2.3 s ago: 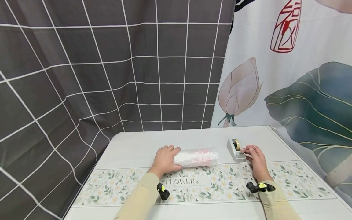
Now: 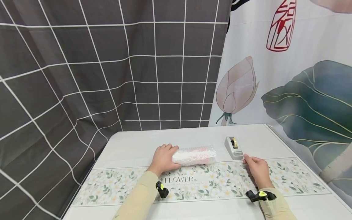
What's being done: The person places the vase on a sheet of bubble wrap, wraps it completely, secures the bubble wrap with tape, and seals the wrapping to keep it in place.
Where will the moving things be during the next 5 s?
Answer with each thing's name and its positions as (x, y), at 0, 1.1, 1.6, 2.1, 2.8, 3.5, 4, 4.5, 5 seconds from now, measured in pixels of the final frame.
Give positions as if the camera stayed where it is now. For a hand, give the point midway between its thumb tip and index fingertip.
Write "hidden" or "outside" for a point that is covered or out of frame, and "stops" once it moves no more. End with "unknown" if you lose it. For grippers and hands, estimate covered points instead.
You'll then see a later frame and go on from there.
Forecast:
strip of clear tape: (241, 153) (239, 154) (239, 154) (239, 154) (240, 156) (229, 158) (221, 159) (202, 163) (190, 164)
right hand: (248, 160) (246, 161) (246, 161) (245, 161) (247, 161) (233, 161) (226, 161) (208, 165) (196, 169)

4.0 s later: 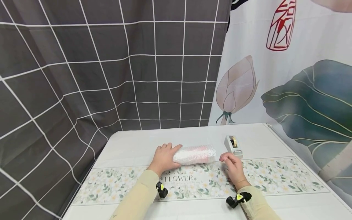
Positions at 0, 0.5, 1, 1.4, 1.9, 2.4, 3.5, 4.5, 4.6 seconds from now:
strip of clear tape: (221, 158) (202, 162) (190, 163) (187, 163) (187, 163) (187, 163) (186, 158) hidden hidden
right hand: (226, 160) (208, 164) (196, 168) (193, 169) (193, 170) (192, 172) (188, 153) (189, 157) (189, 157)

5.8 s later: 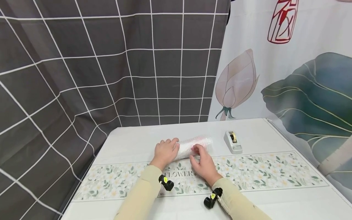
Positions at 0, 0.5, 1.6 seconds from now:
bubble-wrapped pink vase: (188, 149) (181, 149) (187, 140)
right hand: (194, 152) (194, 146) (194, 134)

